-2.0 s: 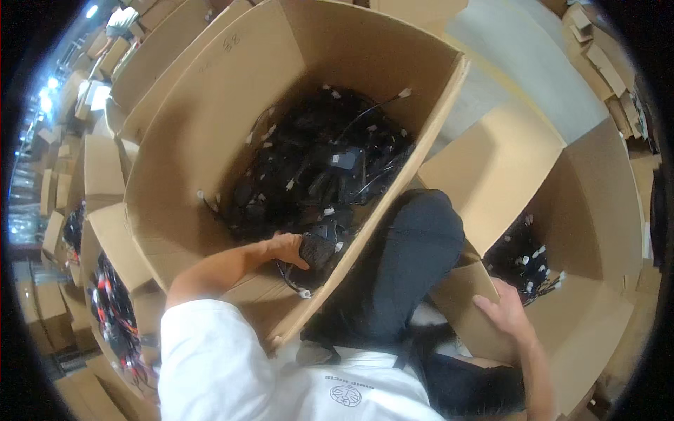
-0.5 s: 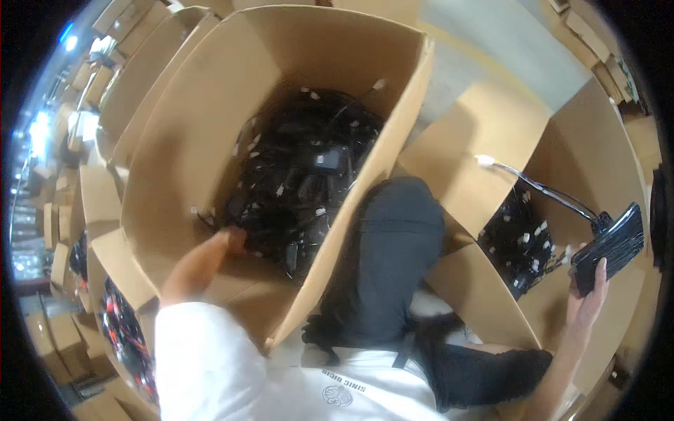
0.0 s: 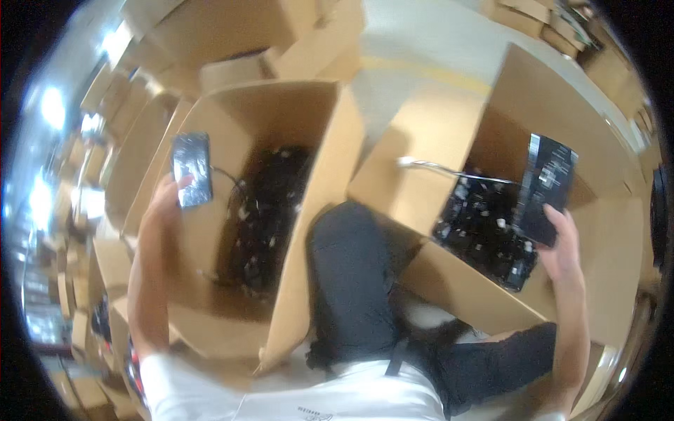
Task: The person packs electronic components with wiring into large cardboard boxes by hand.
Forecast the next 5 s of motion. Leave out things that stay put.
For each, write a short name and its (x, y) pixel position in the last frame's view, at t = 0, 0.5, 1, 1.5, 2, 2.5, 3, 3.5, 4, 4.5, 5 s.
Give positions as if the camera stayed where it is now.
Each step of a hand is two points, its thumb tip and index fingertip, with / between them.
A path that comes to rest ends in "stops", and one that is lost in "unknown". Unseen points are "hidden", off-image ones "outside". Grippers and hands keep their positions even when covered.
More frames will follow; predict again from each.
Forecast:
black display unit with cable: (546, 189) (574, 169) (564, 198) (551, 221) (550, 219) (569, 243) (538, 268) (528, 263) (522, 262) (535, 259) (535, 259)
black display unit with cable: (193, 169) (543, 128) (552, 181) (554, 206) (554, 206) (561, 255) (509, 300) hidden hidden hidden hidden
left hand: (191, 177)/(194, 177) (544, 158)/(530, 133) (547, 216)/(545, 185) (545, 187)/(532, 181) (557, 206)/(543, 200) (548, 247)/(570, 246) (526, 231)/(542, 221) (512, 228)/(529, 216) (505, 226)/(521, 211) (499, 232)/(518, 214) (505, 241)/(517, 226)
right hand: (549, 207)/(540, 193) (568, 192)/(569, 175) (583, 221)/(580, 215) (578, 213)/(568, 211) (588, 211)/(568, 221) (578, 238)/(565, 235) (520, 287)/(519, 286) (504, 309)/(507, 306) (499, 314)/(512, 295) (532, 252)/(541, 248) (531, 232)/(544, 230)

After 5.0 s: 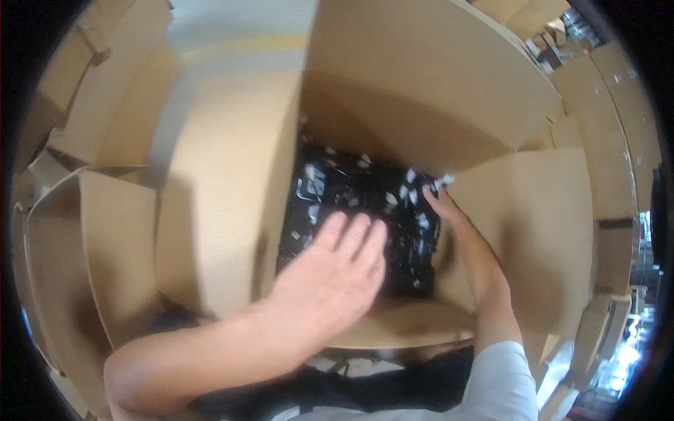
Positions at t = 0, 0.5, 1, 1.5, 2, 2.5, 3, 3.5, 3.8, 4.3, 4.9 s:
black display unit with cable: hidden hidden hidden hidden (143, 278) (143, 278) (145, 268) (74, 287) hidden (437, 362) (437, 239)
black display unit with cable: hidden hidden hidden hidden hidden hidden (138, 270) (68, 273) hidden (291, 241) (349, 179)
left hand: (354, 283)/(372, 249) (352, 285)/(368, 246) (376, 282)/(387, 248) (68, 206)/(66, 163) (163, 287)/(158, 287) (170, 285)/(161, 282) (142, 266)/(150, 265) (69, 281)/(73, 267) unknown
right hand: (420, 191)/(437, 181) (303, 157)/(304, 143) (318, 210)/(302, 197) (278, 325)/(286, 311) (289, 325)/(290, 306) (290, 326)/(286, 306) (294, 324)/(289, 303) (286, 323)/(284, 304) (221, 320)/(222, 262) (435, 302)/(401, 236) (432, 231)/(427, 197)

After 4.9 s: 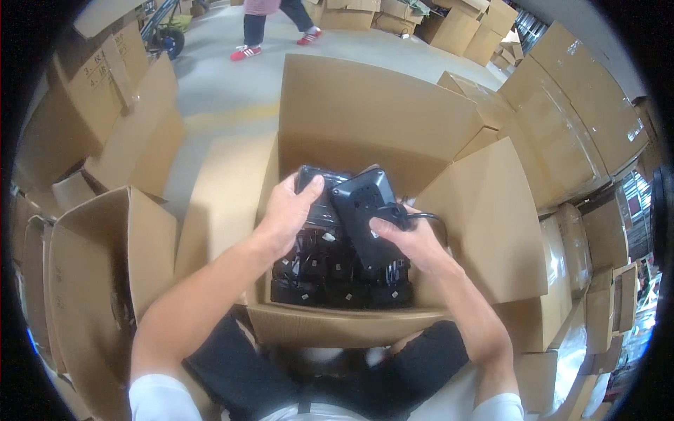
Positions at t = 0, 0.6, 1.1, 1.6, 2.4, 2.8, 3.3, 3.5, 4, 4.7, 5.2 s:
black display unit with cable: (371, 216) (345, 237) (357, 220) (378, 168) (340, 199) (398, 204) (403, 216) (393, 205) (406, 215) stops
black display unit with cable: (321, 197) (328, 227) (351, 243) (364, 182) (322, 193) (389, 202) hidden hidden hidden hidden hidden
left hand: (322, 179)/(328, 181) (353, 249)/(350, 230) (347, 194)/(333, 184) (388, 197)/(381, 185) (334, 193)/(333, 195) (397, 210)/(391, 209) (403, 215)/(388, 215) (398, 212)/(375, 213) (251, 185)/(254, 175) (157, 296)/(152, 298) (203, 293)/(185, 287)
right hand: (377, 221)/(378, 205) (347, 261)/(346, 222) (394, 198)/(376, 202) (426, 176)/(409, 175) (383, 277)/(385, 263) (412, 297)/(414, 280) (415, 307)/(417, 291) (397, 310)/(396, 289) (386, 324)/(386, 313) (393, 320)/(389, 309) (400, 318)/(394, 309)

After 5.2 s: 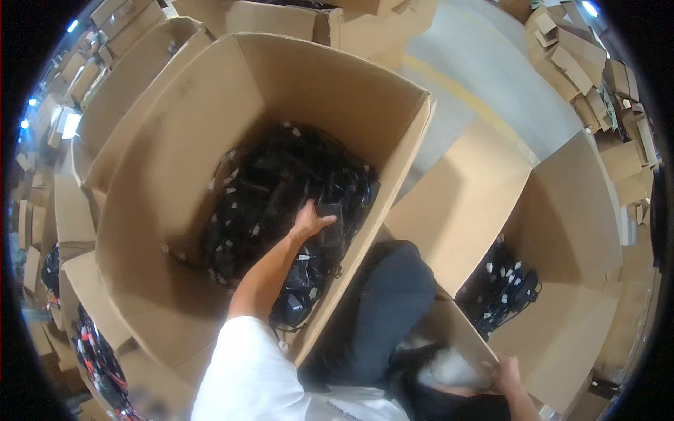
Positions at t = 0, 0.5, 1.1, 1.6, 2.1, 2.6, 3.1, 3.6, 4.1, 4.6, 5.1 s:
black display unit with cable: (331, 226) (324, 214) (481, 242) (559, 254) (554, 260) (539, 281) (568, 284) (550, 274) (548, 279) (532, 250) (514, 264)
black display unit with cable: hidden hidden (566, 233) (561, 316) (548, 292) (550, 291) (568, 300) (551, 292) (549, 295) (538, 261) (519, 272)
left hand: (338, 221)/(318, 200) (327, 218)/(313, 222) (518, 257)/(497, 154) (578, 238)/(571, 231) (556, 271)/(557, 246) (532, 302)/(549, 265) (572, 264)/(563, 254) (548, 257)/(546, 258) (556, 270)/(540, 273) (535, 254)/(527, 252) (515, 273)/(510, 269)
right hand: (487, 366)/(489, 356) (481, 363)/(484, 354) (503, 340)/(515, 308) (582, 307)/(581, 303) (568, 290)/(568, 285) (565, 294)/(554, 286) (582, 305)/(574, 293) (577, 291)/(576, 281) (577, 287)/(568, 281) (565, 325)/(562, 305) (546, 313)/(542, 311)

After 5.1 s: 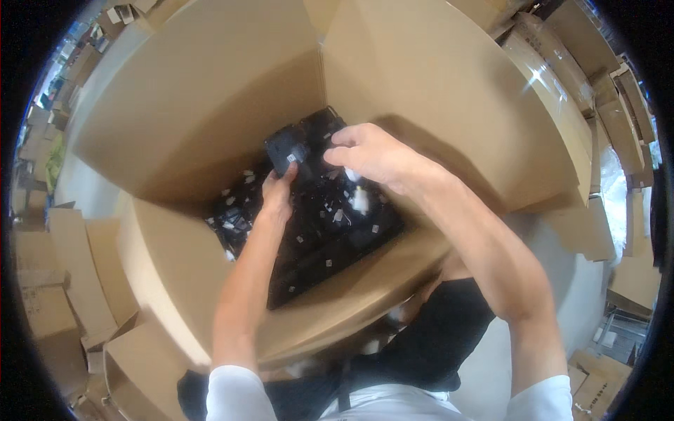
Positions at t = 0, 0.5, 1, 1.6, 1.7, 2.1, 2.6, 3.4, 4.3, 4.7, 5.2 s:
black display unit with cable: hidden hidden hidden (206, 391) (206, 391) (214, 373) (199, 405) hidden (120, 336) (136, 279) (133, 291)
black display unit with cable: hidden hidden hidden hidden hidden hidden hidden outside (229, 107) (171, 229) (179, 259)
left hand: (291, 163)/(291, 163) (298, 159)/(295, 159) (266, 170)/(258, 170) (183, 387)/(189, 387) (205, 381)/(209, 383) (229, 357)/(214, 367) (201, 385)/(200, 382) unknown
right hand: (327, 157)/(334, 149) (321, 163)/(324, 153) (286, 220)/(287, 198) (298, 351)/(281, 326) (299, 350)/(282, 328) (297, 352)/(280, 330) (296, 348)/(279, 328) (228, 360)/(227, 344) (227, 131)/(232, 114) (209, 245)/(178, 210) (192, 305)/(163, 259)

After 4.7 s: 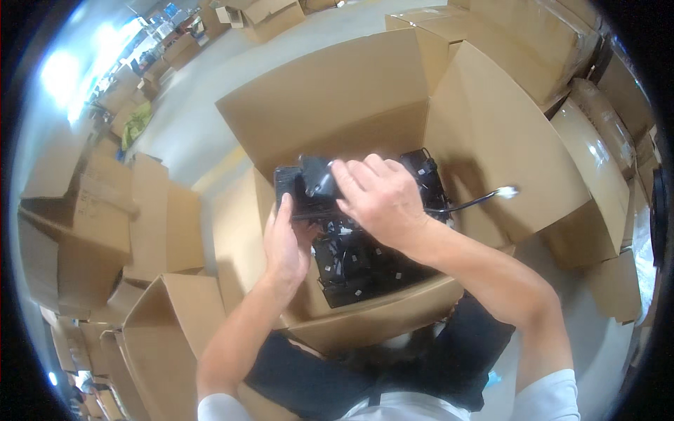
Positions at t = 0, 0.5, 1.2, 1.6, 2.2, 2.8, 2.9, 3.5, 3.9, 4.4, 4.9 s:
black display unit with cable: (295, 195) (290, 200) (323, 193) (331, 196) (347, 194) (356, 191) (357, 192) hidden hidden hidden hidden
black display unit with cable: (329, 179) (310, 210) (329, 206) (346, 196) (346, 197) (352, 197) (356, 197) (359, 188) stops
left hand: (280, 194)/(297, 191) (285, 211)/(295, 203) (272, 197)/(303, 190) (338, 221)/(334, 210) (346, 203)/(347, 205) (347, 204)/(352, 205) (354, 203)/(355, 203) (368, 199)/(364, 200) (368, 198)/(364, 200) (379, 192)/(369, 199) (311, 186)/(304, 180)
right hand: (349, 200)/(345, 166) (325, 232)/(329, 187) (360, 165)/(367, 177) (346, 157)/(362, 155) (396, 192)/(391, 190) (399, 185)/(396, 181) (399, 180)/(398, 177) (403, 183)/(397, 174) (400, 201)/(386, 179) (396, 195)/(387, 182) (386, 201)/(371, 192)

